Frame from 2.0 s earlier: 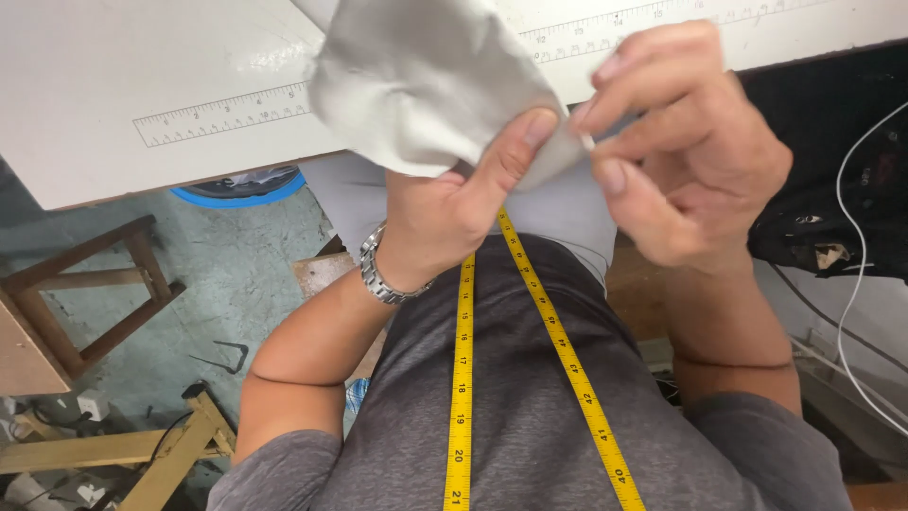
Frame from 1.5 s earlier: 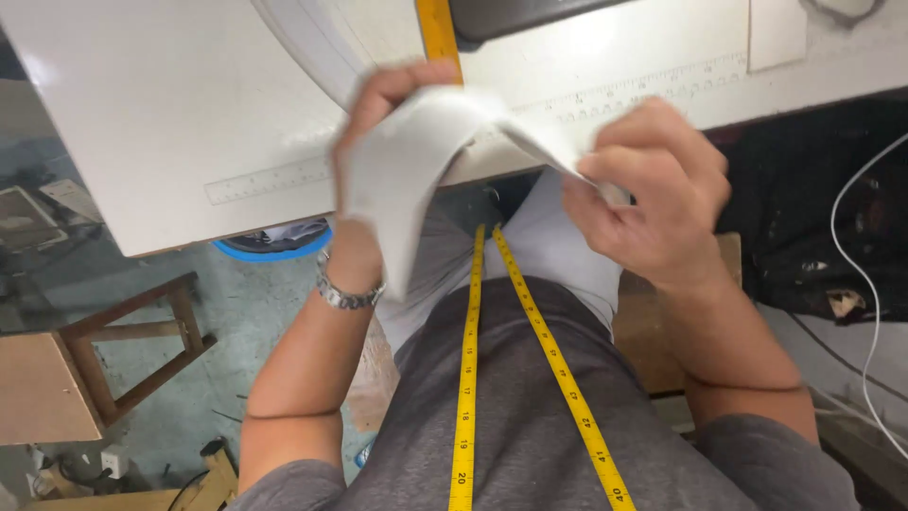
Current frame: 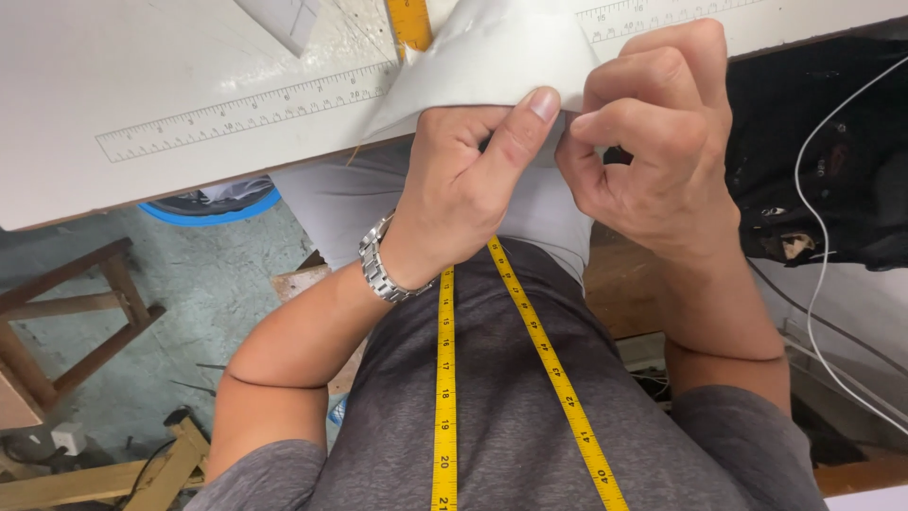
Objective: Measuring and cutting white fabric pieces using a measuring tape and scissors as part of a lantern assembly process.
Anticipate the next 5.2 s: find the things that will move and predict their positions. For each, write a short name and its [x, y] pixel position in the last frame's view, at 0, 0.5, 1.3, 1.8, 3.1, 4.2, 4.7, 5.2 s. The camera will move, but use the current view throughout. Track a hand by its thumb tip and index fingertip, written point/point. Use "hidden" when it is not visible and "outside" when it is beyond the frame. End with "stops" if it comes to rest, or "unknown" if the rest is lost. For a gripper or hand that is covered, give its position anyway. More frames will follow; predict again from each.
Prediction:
white fabric strip: [504, 60] [497, 66] [505, 89] [501, 118] [435, 133] [394, 140] [404, 135] [363, 144]
left hand: [547, 101]/[473, 172] [546, 105]/[476, 176] [546, 144]/[487, 213] [542, 167]/[546, 207] [507, 150]/[499, 109] [507, 165]/[514, 147] [493, 156]/[504, 135] [460, 195]/[479, 180]
right hand: [591, 94]/[592, 135] [586, 111]/[617, 105] [616, 182]/[643, 141] [613, 188]/[626, 187] [541, 178]/[535, 178] [536, 118]/[543, 139] [533, 153]/[539, 120] [516, 219]/[514, 170]

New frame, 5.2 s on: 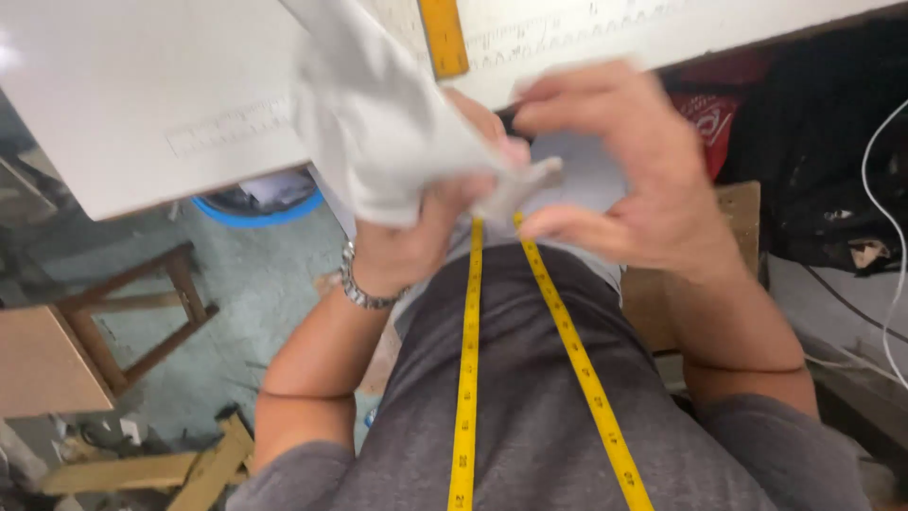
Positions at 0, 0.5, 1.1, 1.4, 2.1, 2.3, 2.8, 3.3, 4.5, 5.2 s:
white fabric strip: [390, 125] [557, 67] [508, 99] [509, 99] [483, 110] [475, 107] [466, 114] [467, 113] [494, 163] [466, 124]
left hand: [481, 174]/[502, 161] [570, 147]/[589, 177] [551, 139]/[543, 179] [556, 141]/[554, 169] [548, 153]/[550, 152] [529, 141]/[533, 161] [537, 150]/[540, 154] [533, 137]/[531, 180] [453, 226]/[456, 225] [543, 156]/[532, 154]
right hand: [537, 201]/[537, 153] [699, 122]/[670, 139] [594, 143]/[622, 156] [599, 141]/[620, 174] [587, 145]/[614, 159] [620, 155]/[679, 162] [580, 142]/[604, 168] [640, 181]/[728, 169] [545, 145]/[529, 155] [577, 164]/[577, 146]

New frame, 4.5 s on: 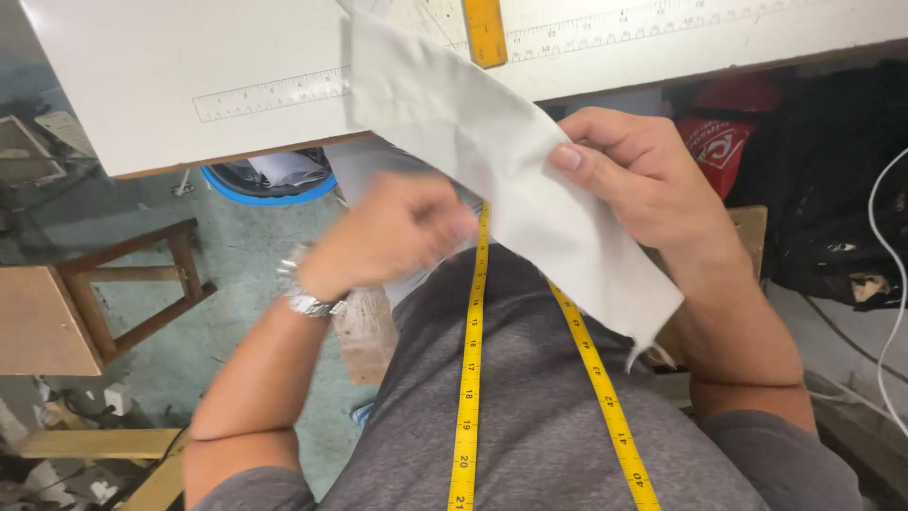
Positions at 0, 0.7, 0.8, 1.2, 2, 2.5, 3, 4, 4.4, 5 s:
white fabric strip: [508, 168] [484, 128] [477, 128] [476, 131] [487, 129] [490, 125] [488, 124] [489, 135] stops
left hand: [463, 226]/[465, 227] [557, 163]/[546, 161] [561, 167]/[550, 167] [561, 179]/[554, 167] [562, 172]/[552, 156] [561, 170]/[551, 152] [500, 211]/[487, 207] [552, 155]/[564, 215] [547, 154]/[576, 184] [530, 148]/[565, 200]
right hand: [559, 154]/[543, 164] [588, 174]/[590, 157] [589, 162]/[588, 144] [596, 133]/[594, 141] [642, 147]/[641, 153] [608, 172]/[605, 178] [581, 173]/[595, 174] [602, 168]/[605, 203] [597, 174]/[621, 199] [621, 173]/[665, 180]

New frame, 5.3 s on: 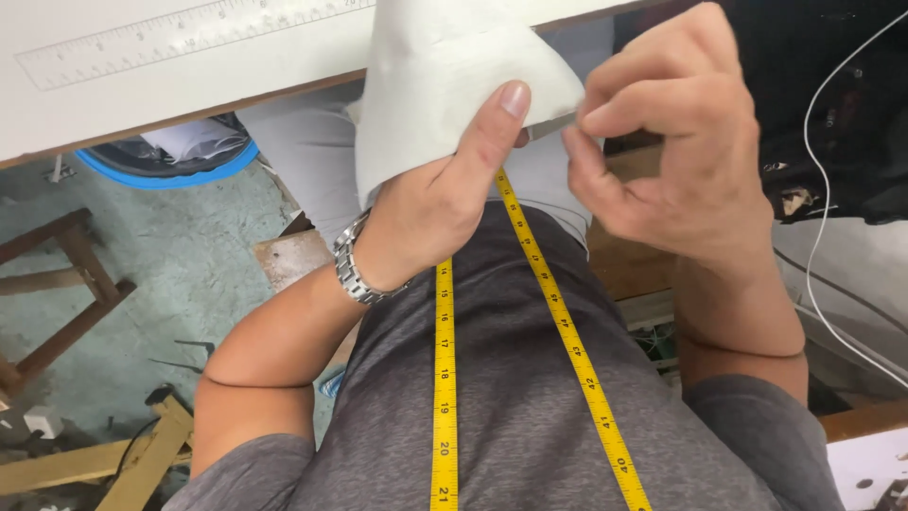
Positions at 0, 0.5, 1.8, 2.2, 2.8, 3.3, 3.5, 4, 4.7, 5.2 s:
white fabric strip: [457, 78] [449, 77] [342, 20] [431, 57] [412, 56] [406, 59] [409, 61] [379, 90] [563, 88] [476, 95]
left hand: [515, 94]/[530, 156] [509, 93]/[512, 150] [402, 8]/[430, 95] [497, 168]/[472, 120] [525, 117]/[519, 104] [521, 124]/[520, 104] [528, 127]/[528, 122] [502, 142]/[516, 131] [526, 123]/[546, 170] [547, 114]/[549, 129]
right hand: [570, 119]/[598, 132] [578, 102]/[597, 117] [488, 109]/[469, 88] [522, 104]/[500, 126] [551, 114]/[560, 91] [566, 84]/[562, 86] [558, 101]/[564, 105] [614, 129]/[614, 134] [657, 107]/[621, 113] [575, 132]/[583, 168]

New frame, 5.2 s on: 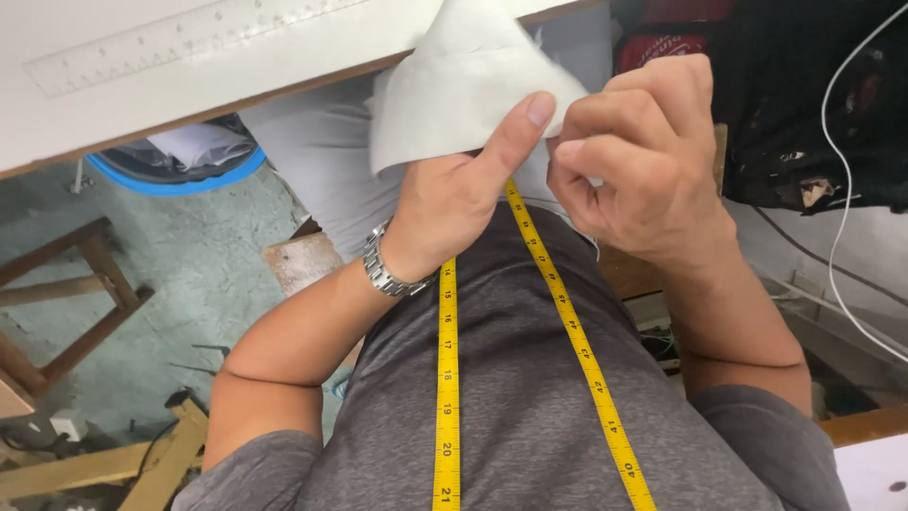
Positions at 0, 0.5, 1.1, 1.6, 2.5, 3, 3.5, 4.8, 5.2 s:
white fabric strip: [468, 88] [468, 82] [470, 77] [462, 85] [456, 94] [464, 90] [393, 75] [420, 80] [399, 65]
left hand: [539, 104]/[544, 120] [536, 90]/[543, 110] [533, 85]/[548, 73] [529, 92]/[543, 85] [539, 106]/[547, 104] [535, 112]/[556, 119] [448, 100]/[448, 161] [520, 115]/[510, 107] [523, 118]/[515, 126]
right hand: [571, 123]/[580, 159] [574, 116]/[595, 145] [589, 98]/[604, 106] [582, 87]/[589, 103] [604, 101]/[621, 109] [586, 136]/[592, 99] [531, 170]/[559, 103] [563, 78]/[559, 87] [559, 85]/[561, 95]

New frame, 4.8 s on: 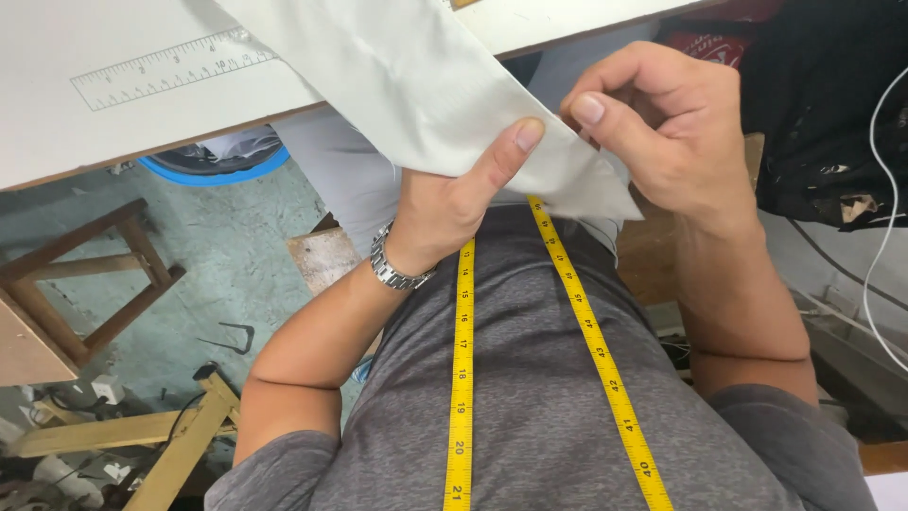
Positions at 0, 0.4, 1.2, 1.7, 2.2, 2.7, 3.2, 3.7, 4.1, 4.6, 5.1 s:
white fabric strip: [433, 97] [412, 82] [433, 91] [418, 40] [474, 80] [463, 78] [474, 82] [463, 87] [463, 93] [470, 83] [475, 82]
left hand: [531, 135]/[523, 123] [534, 137]/[527, 143] [544, 132]/[552, 125] [514, 171]/[510, 169] [562, 124]/[569, 150] [561, 106]/[590, 85] [547, 110]/[564, 127] [535, 117]/[566, 108] [532, 121]/[559, 121] [533, 125]/[547, 189] [490, 182]/[496, 171]
right hand: [577, 96]/[574, 104] [573, 105]/[574, 115] [587, 159]/[586, 158] [616, 103]/[601, 112] [633, 105]/[633, 108] [598, 97]/[613, 126] [596, 121]/[626, 125] [615, 115]/[636, 130] [567, 125]/[590, 97] [627, 118]/[629, 120] [566, 119]/[547, 122]

